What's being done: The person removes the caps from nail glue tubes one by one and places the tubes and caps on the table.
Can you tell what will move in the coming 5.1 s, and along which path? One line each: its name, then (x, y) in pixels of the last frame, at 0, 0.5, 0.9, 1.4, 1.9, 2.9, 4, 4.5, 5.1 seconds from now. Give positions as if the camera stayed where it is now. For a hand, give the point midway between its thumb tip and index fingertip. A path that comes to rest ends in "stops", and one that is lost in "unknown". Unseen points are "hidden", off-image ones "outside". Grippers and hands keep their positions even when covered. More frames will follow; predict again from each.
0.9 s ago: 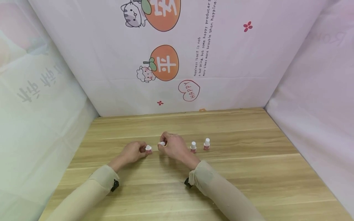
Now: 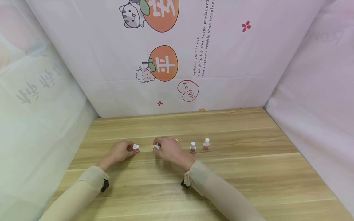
white cap with brush: (157, 147) (148, 149) (142, 150) (140, 153) stops
left hand: (139, 151) (135, 151) (128, 152) (126, 152) (126, 153) (129, 164) (146, 171) (157, 168) (163, 162)
right hand: (158, 147) (149, 149) (144, 150) (143, 154) (146, 153) (154, 152) (160, 152) (162, 149) (169, 145)

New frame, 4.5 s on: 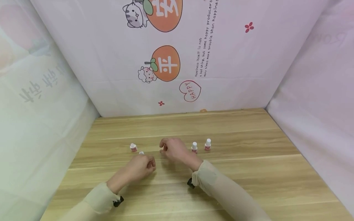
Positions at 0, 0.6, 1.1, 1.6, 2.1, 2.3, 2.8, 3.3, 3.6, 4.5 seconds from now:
small nail glue bottle with pink label: (178, 145) (178, 145) (178, 145) (178, 145) (177, 144) (176, 145) (173, 147) (171, 148) stops
left hand: (158, 168) (164, 163) (167, 160) (169, 157) (170, 156) (170, 155) (169, 156) (170, 156) stops
right hand: (164, 150) (171, 145) (176, 143) (180, 141) (180, 143) (179, 144) (176, 146) (174, 146) stops

